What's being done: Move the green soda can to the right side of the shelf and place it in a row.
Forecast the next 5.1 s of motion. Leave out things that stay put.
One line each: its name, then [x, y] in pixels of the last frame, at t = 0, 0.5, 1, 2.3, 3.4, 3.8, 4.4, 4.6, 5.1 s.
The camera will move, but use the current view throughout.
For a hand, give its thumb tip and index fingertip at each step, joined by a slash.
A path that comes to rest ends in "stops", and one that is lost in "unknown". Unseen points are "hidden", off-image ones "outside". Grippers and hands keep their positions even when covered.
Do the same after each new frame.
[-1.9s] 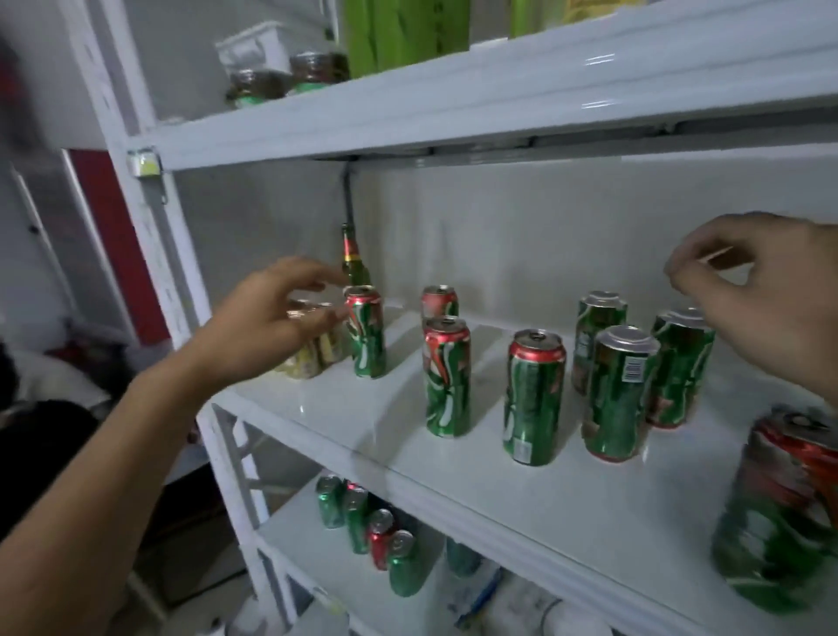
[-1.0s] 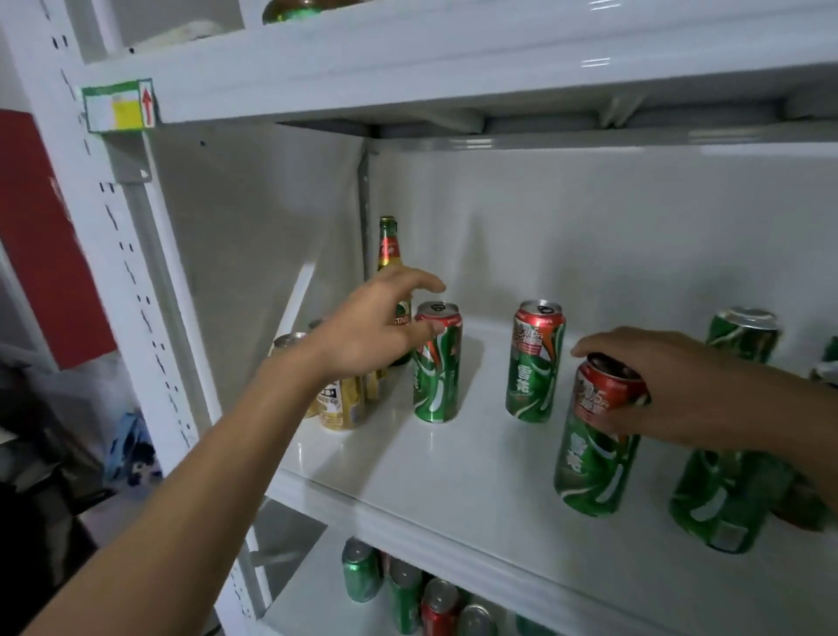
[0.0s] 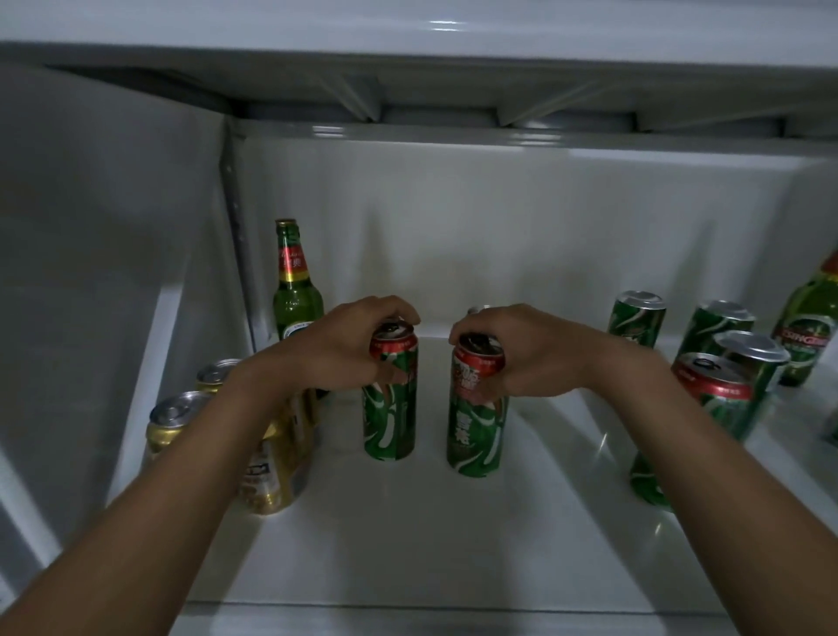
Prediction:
tall green and red can: [390, 392] [403, 379] stops
tall green and red can: [487, 354] [487, 354] [491, 365] [341, 362] [370, 430] [382, 435] stops
tall green and red can: [477, 404] [492, 372] stops
tall green and red can: [687, 426] [687, 426] [685, 436] [485, 425] [490, 438] stops
tall green and red can: [635, 323] [635, 323] [635, 323] [635, 323] [635, 323] [635, 323] [639, 348] [637, 346] [589, 292]
tall green and red can: [746, 378] [746, 378] [746, 378] [746, 378] [746, 378] [746, 378] [750, 399] [742, 399] [694, 344]
left hand: [408, 377]/[420, 321] [461, 297]/[467, 280] [520, 350]/[519, 333] [349, 337]/[386, 290] [415, 387]/[440, 339] [692, 310]/[682, 284] [668, 337]/[644, 292] [660, 335]/[640, 296] [622, 271]/[598, 224]
right hand: [470, 396]/[454, 350] [512, 369]/[492, 300] [683, 419]/[667, 359] [461, 430]/[454, 361] [566, 395]/[566, 345] [815, 377]/[822, 338] [730, 399]/[765, 345] [724, 399]/[757, 337] [684, 347]/[706, 278]

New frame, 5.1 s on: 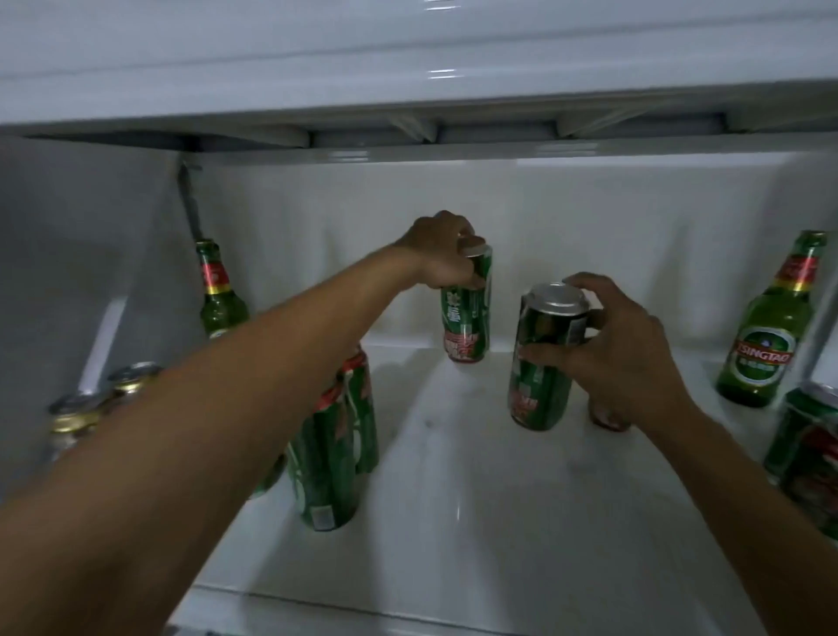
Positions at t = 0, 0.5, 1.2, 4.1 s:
tall green and red can: [466, 303] [287, 316] [277, 341] [338, 329]
tall green and red can: [546, 357] [390, 330] [361, 332] [384, 337]
tall green and red can: [609, 409] [609, 409] [609, 409] [560, 356]
tall green and red can: [817, 479] hidden hidden [736, 474]
left hand: [486, 281]/[476, 235] [313, 293]/[313, 246] [292, 328]/[300, 290] [577, 360]/[551, 301]
right hand: [523, 359]/[557, 288] [367, 323]/[392, 271] [354, 346]/[366, 307] [770, 519]/[698, 425]

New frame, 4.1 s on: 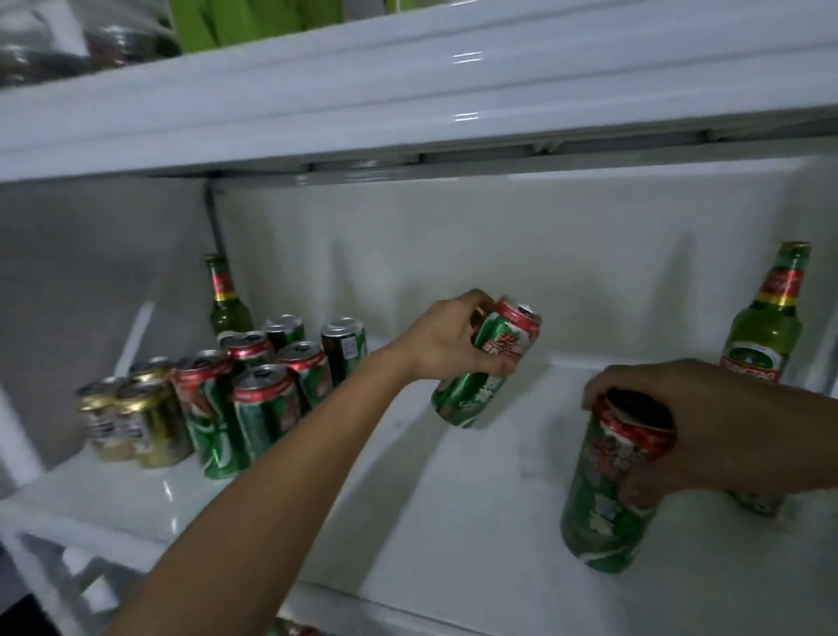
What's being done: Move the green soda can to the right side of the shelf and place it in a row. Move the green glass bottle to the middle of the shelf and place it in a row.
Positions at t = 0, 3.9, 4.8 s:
tall green and red can: [487, 363] [357, 387] [357, 387]
tall green and red can: [615, 480] [415, 416] [415, 416]
green glass beer bottle: [229, 315] [449, 278] [544, 378]
green glass beer bottle: [762, 344] [675, 342] [639, 393]
left hand: [510, 368]/[497, 311] [473, 234]/[463, 231] [574, 331]/[559, 314]
right hand: [620, 521]/[575, 430] [662, 293]/[676, 301] [620, 346]/[629, 341]

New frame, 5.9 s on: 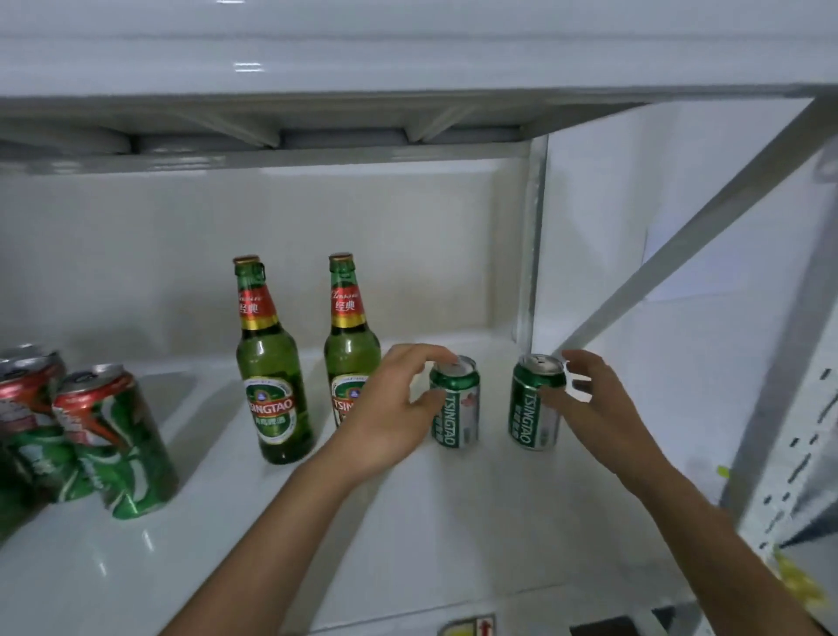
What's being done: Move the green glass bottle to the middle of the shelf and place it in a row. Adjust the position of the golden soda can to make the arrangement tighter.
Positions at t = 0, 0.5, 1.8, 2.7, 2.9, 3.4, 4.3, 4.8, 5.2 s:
short green Tsingtao can: [454, 403] [457, 401] [469, 402] [479, 401] [483, 401] [477, 412] hidden hidden hidden
short green Tsingtao can: [537, 401] [537, 400] [515, 396] [519, 397] [524, 397] [534, 409] hidden hidden hidden
left hand: [439, 390]/[459, 361] [462, 385]/[459, 348] [482, 385]/[461, 360] [479, 384]/[455, 348] [476, 383]/[453, 341] [170, 492]/[134, 415] unknown
right hand: [544, 389]/[561, 354] [533, 383]/[543, 361] [519, 381]/[504, 360] [518, 379]/[502, 350] [515, 374]/[506, 334] [247, 450]/[247, 394] outside outside outside

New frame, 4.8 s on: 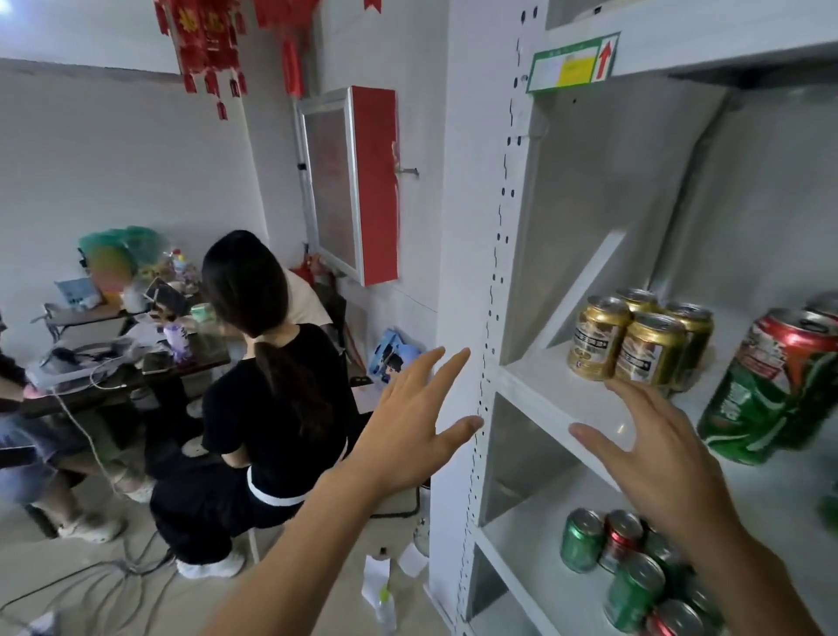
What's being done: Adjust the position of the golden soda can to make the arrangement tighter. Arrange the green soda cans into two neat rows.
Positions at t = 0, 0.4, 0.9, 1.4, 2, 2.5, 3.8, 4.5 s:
short golden can: [598, 338] [598, 338] [605, 335] [588, 344] [584, 347] [584, 347] [581, 337] [575, 334]
short golden can: [648, 355] [648, 355] [650, 361] [636, 368] [633, 370] [633, 370] [621, 360] [620, 360]
short golden can: [636, 303] [636, 303] [636, 303] [636, 303] [636, 303] [614, 316] [619, 303] [615, 302]
short golden can: [686, 344] [686, 344] [686, 344] [686, 344] [686, 344] [661, 329] [660, 320] [658, 332]
left hand: [481, 413]/[467, 343] [561, 357]/[566, 305] [600, 357]/[607, 282] [585, 347]/[607, 302] [647, 279]/[674, 265] [628, 305]/[635, 309] [583, 290]/[612, 288] [700, 302]/[732, 280]
right hand: [574, 426]/[606, 381] [608, 365]/[640, 341] [616, 351]/[657, 337] [608, 363]/[622, 339] [669, 284]/[700, 282] [644, 297]/[653, 306] [676, 304]/[655, 312] [775, 364]/[764, 332]

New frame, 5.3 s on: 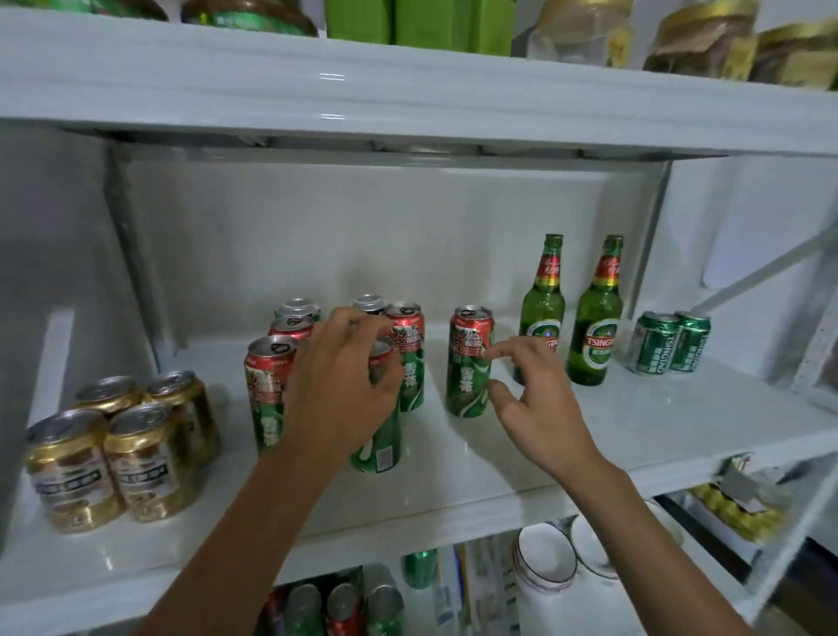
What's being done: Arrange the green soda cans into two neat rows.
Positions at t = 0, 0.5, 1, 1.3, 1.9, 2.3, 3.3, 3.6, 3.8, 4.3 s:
tall green and red can: [367, 353] [367, 353] [367, 353] [367, 353] [367, 353] [367, 353] [367, 353] [367, 353] [367, 353] [377, 377]
tall green and red can: [378, 413] [378, 413] [383, 404] [382, 403] [448, 381] stops
tall green and red can: [469, 362] [469, 362] [473, 360] [472, 361] [493, 372] [491, 372] [491, 371] [498, 370] stops
left hand: [388, 356]/[380, 328] [436, 352]/[425, 322] [405, 378]/[366, 340] [407, 381]/[371, 340] [482, 355]/[442, 321] [470, 348]/[454, 321] [484, 339]/[451, 328] [464, 320]/[446, 322] [383, 320]/[382, 304] [392, 348]/[380, 317]
right hand: [492, 385]/[484, 355] [513, 373]/[510, 342] [468, 355]/[480, 315] [466, 355]/[471, 321] [497, 365]/[491, 323] [493, 367]/[488, 322] [492, 365]/[485, 320] [502, 353]/[486, 319] [499, 290]/[488, 273] [402, 336]/[402, 313]

